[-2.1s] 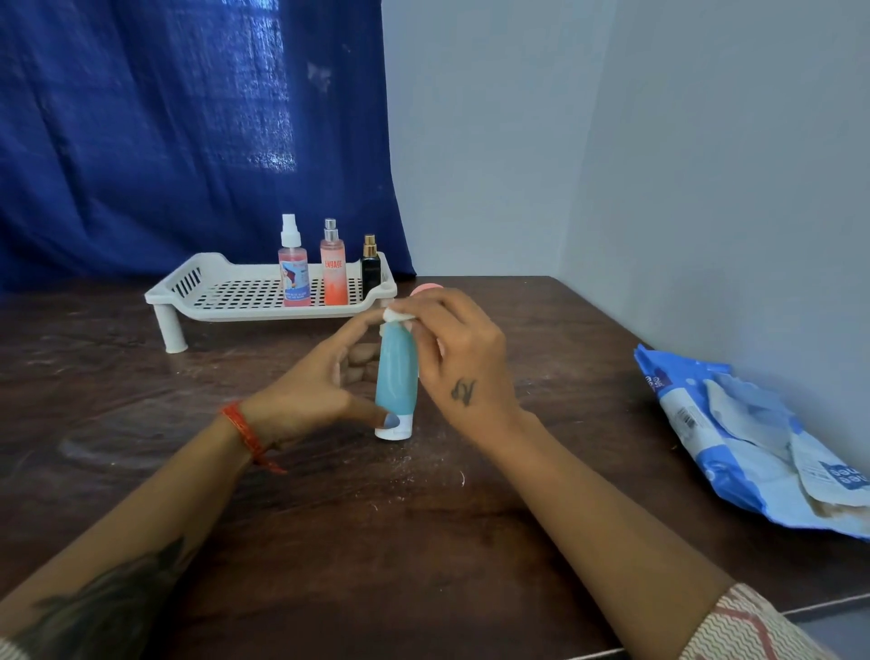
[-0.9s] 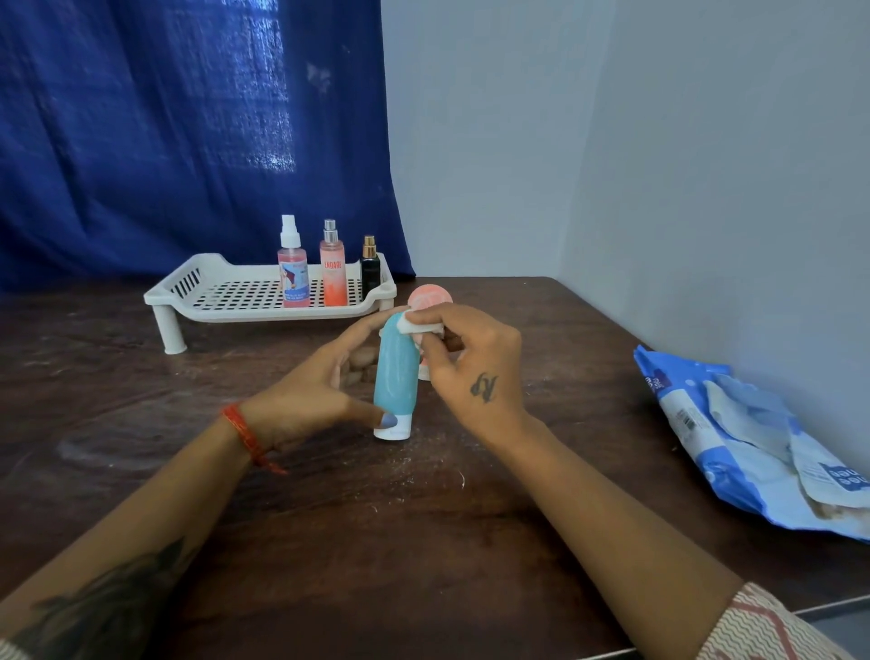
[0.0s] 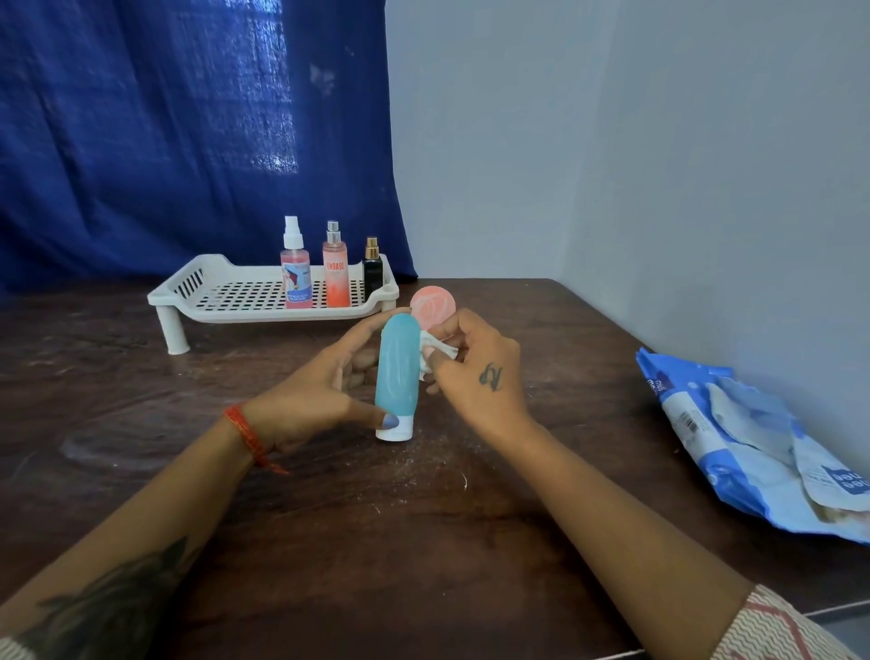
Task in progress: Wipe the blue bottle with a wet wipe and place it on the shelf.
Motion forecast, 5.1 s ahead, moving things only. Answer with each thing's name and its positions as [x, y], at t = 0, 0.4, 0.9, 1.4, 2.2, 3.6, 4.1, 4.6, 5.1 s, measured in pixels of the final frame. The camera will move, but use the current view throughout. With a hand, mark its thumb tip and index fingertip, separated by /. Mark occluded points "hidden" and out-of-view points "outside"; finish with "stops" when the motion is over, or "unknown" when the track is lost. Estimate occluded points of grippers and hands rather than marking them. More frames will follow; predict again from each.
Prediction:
crumpled white wet wipe: [435, 348] [426, 343] [403, 350] [413, 348] [425, 364] [404, 387] [419, 362] [410, 400] [388, 348]
left hand: [405, 426]/[411, 312] [405, 427]/[412, 314] [400, 425]/[407, 310] [400, 424]/[407, 310] [393, 421]/[400, 304] [396, 422]/[390, 306] [395, 421]/[390, 305] stops
right hand: [422, 338]/[429, 329] [416, 341]/[421, 329] [405, 349]/[404, 331] [407, 346]/[412, 334] [417, 363]/[421, 358] [392, 389]/[397, 382] [410, 360]/[407, 348] [407, 393]/[404, 386] [397, 353]/[395, 333]

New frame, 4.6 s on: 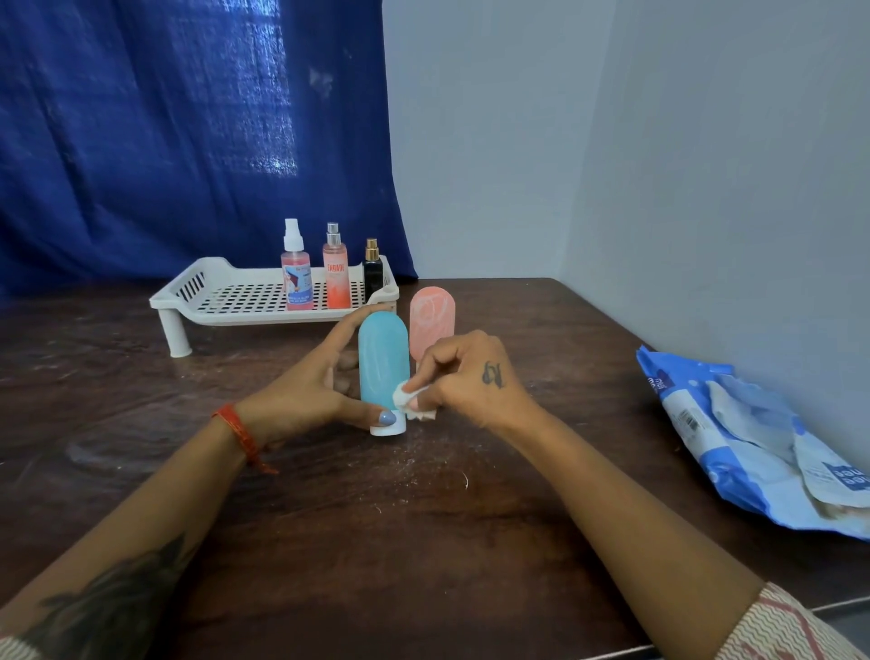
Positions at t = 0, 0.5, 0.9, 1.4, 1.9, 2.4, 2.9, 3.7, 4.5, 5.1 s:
crumpled white wet wipe: [411, 400] [388, 349] [392, 396] [388, 396] [395, 325] [381, 371] [380, 394] [413, 318] [380, 375] [381, 393]
right hand: [408, 393]/[405, 386] [397, 354]/[395, 334] [397, 383]/[392, 371] [383, 394]/[376, 378] [397, 324]/[398, 302] [380, 371]/[377, 352] [387, 393]/[375, 385] [409, 311]/[416, 302] [396, 366]/[388, 359] [383, 393]/[375, 388]

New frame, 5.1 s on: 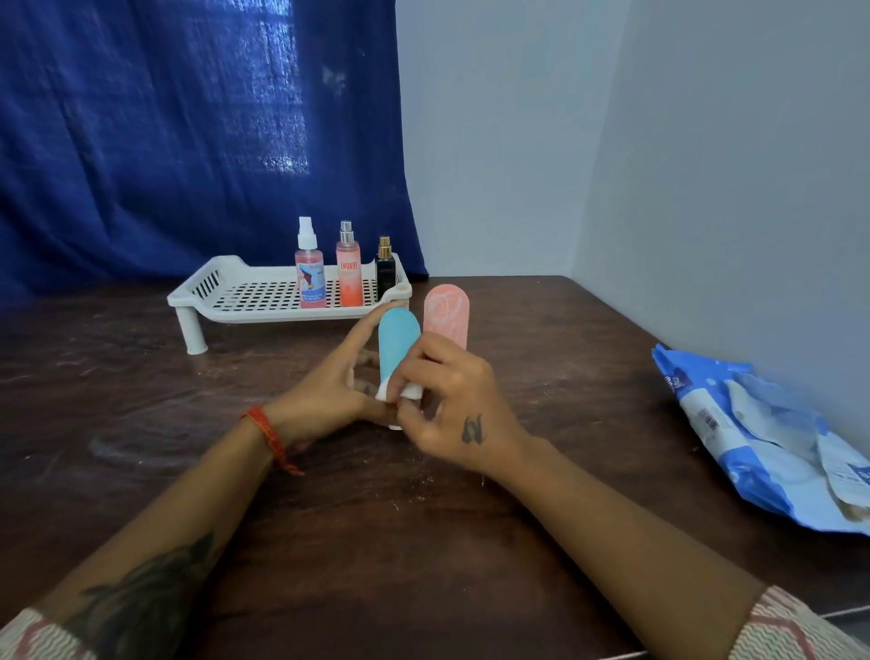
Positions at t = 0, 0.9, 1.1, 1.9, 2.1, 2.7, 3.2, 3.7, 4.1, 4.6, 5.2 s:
blue squeeze bottle: [398, 365] [404, 376] [408, 368] [402, 350] [394, 339] [371, 319] [365, 304] [365, 309] [366, 310] [385, 307] [347, 261]
crumpled white wet wipe: [397, 391] [385, 328] [398, 322] [433, 353] [431, 348] [426, 353] [418, 357] [432, 369] [414, 406] [424, 398] [424, 398]
left hand: [408, 416]/[407, 298] [420, 421]/[410, 289] [422, 420]/[412, 293] [422, 399]/[404, 277] [421, 390]/[393, 276] [390, 350]/[360, 273] [386, 335]/[344, 266] [392, 341]/[345, 255] [381, 341]/[346, 277] [362, 331]/[387, 301] [288, 296]/[293, 291]
right hand: [399, 390]/[391, 385] [395, 368]/[382, 340] [413, 333]/[395, 315] [440, 342]/[434, 332] [430, 338]/[425, 324] [424, 348]/[407, 332] [420, 357]/[421, 337] [433, 367]/[427, 352] [403, 376]/[405, 365] [421, 296]/[384, 254] [349, 255]/[349, 231]

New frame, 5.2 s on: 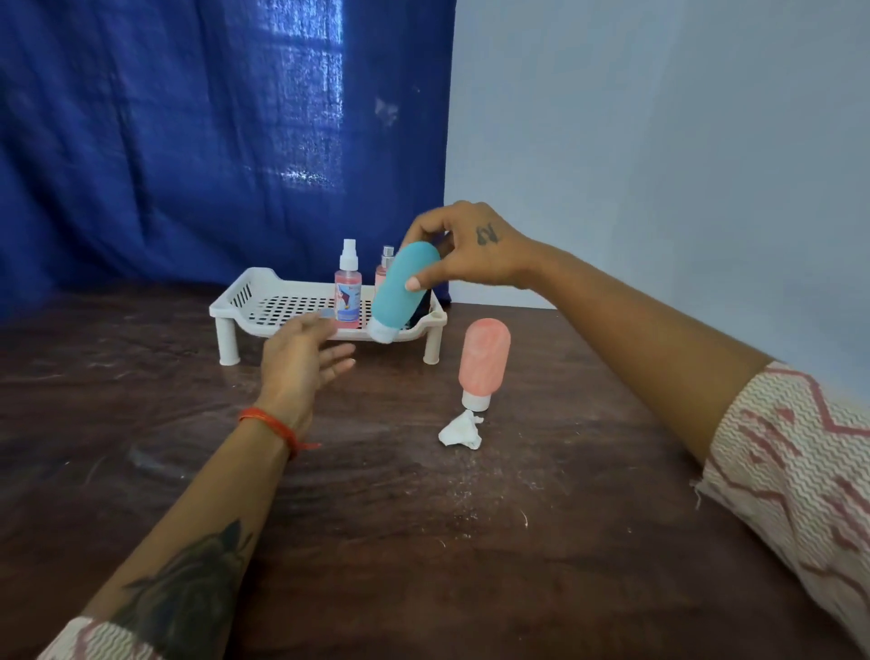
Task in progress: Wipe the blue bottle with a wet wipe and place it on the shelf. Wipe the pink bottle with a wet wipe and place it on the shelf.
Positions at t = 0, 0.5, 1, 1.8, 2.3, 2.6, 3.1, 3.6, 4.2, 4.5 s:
blue squeeze bottle: [402, 290] [306, 255] [308, 282] stops
pink squeeze bottle: [483, 363] [483, 363] [483, 363] [483, 363] [483, 363] [485, 360] [452, 364] [431, 379] [449, 386] [454, 388]
crumpled white wet wipe: [461, 431] [461, 431] [461, 431] [461, 431] [461, 431] [461, 431] [461, 431] [460, 427] [473, 371] [487, 359]
left hand: [336, 318]/[338, 312] [302, 316]/[284, 303] [316, 323]/[295, 308] [332, 316]/[309, 293] [416, 342]/[398, 298] [437, 371]/[427, 315] [482, 394]/[462, 301] [442, 394]/[430, 312] [464, 428]/[455, 320] [468, 430]/[460, 321]
right hand: [405, 284]/[404, 261] [300, 249]/[302, 225] [299, 271]/[300, 249] [328, 249]/[327, 213] [464, 300]/[469, 259] [483, 361]/[495, 326] [450, 367]/[469, 323] [451, 439]/[444, 416] [470, 372]/[467, 355] [478, 357]/[479, 341]

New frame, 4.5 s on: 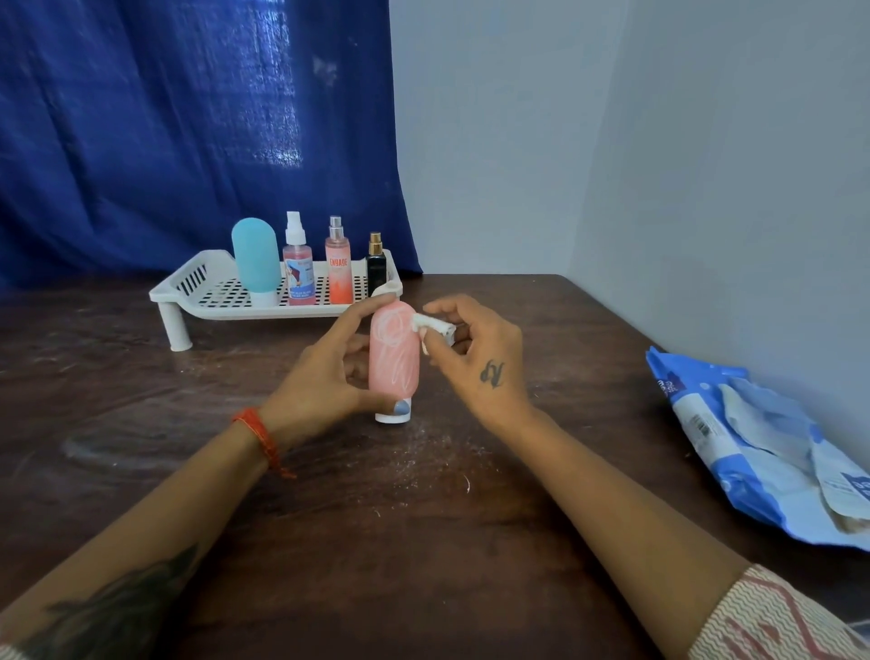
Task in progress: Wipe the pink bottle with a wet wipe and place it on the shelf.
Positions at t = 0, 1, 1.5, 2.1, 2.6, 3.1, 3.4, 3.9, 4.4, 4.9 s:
crumpled white wet wipe: [434, 328] [424, 321] [421, 315] [407, 319] [403, 321] [390, 322] [414, 321] [406, 329] [402, 346] [410, 345]
right hand: [421, 326]/[422, 310] [419, 317]/[419, 302] [415, 312]/[418, 299] [410, 318]/[403, 299] [403, 326]/[401, 301] [402, 334]/[391, 305] [417, 324]/[412, 303] [416, 333]/[410, 316] [410, 344]/[400, 338] [412, 345]/[407, 332]

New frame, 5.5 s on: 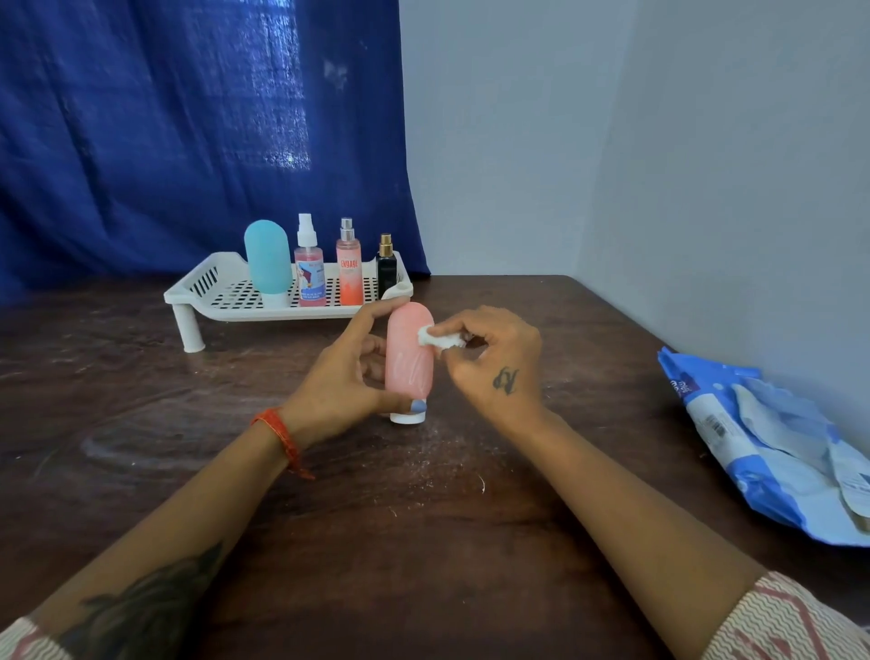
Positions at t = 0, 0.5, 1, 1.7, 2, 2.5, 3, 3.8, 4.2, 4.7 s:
crumpled white wet wipe: [439, 337] [401, 337] [415, 309] [427, 305] [445, 344] [437, 352] [430, 344] [433, 356] stops
left hand: [427, 403]/[412, 294] [422, 406]/[414, 295] [426, 407]/[403, 282] [427, 405]/[401, 267] [426, 400]/[408, 277] [427, 402]/[404, 287] stops
right hand: [436, 337]/[432, 324] [406, 364]/[398, 334] [423, 322]/[419, 297] [448, 305]/[425, 283] [441, 331]/[432, 312] [429, 346]/[420, 330] [422, 345]/[438, 337] [424, 359]/[419, 342] [415, 359]/[415, 338] [418, 356]/[412, 338]

